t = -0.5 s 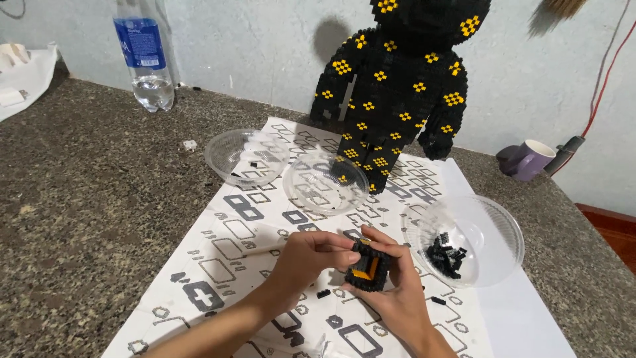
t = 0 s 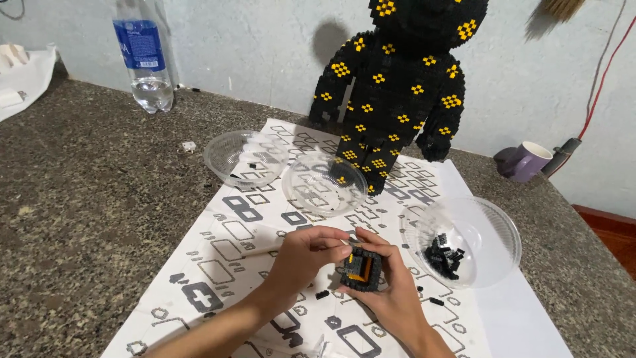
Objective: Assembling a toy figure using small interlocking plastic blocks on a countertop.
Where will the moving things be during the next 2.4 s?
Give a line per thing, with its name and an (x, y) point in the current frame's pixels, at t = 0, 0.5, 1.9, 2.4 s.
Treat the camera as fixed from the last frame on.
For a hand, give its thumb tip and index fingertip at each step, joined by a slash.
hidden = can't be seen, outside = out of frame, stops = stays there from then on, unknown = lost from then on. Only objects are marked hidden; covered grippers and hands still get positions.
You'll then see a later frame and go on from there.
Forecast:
black and yellow block piece: (362, 270) (343, 257) (349, 262) (348, 262)
clear plastic bowl of black blocks: (468, 243) (468, 243) (469, 239) (455, 232)
left hand: (349, 249)/(349, 240) (335, 240)/(337, 236) (330, 242)/(335, 241) (330, 242)/(336, 240)
right hand: (339, 290)/(357, 248) (438, 232)/(434, 220) (461, 255)/(449, 236) (438, 250)/(425, 231)

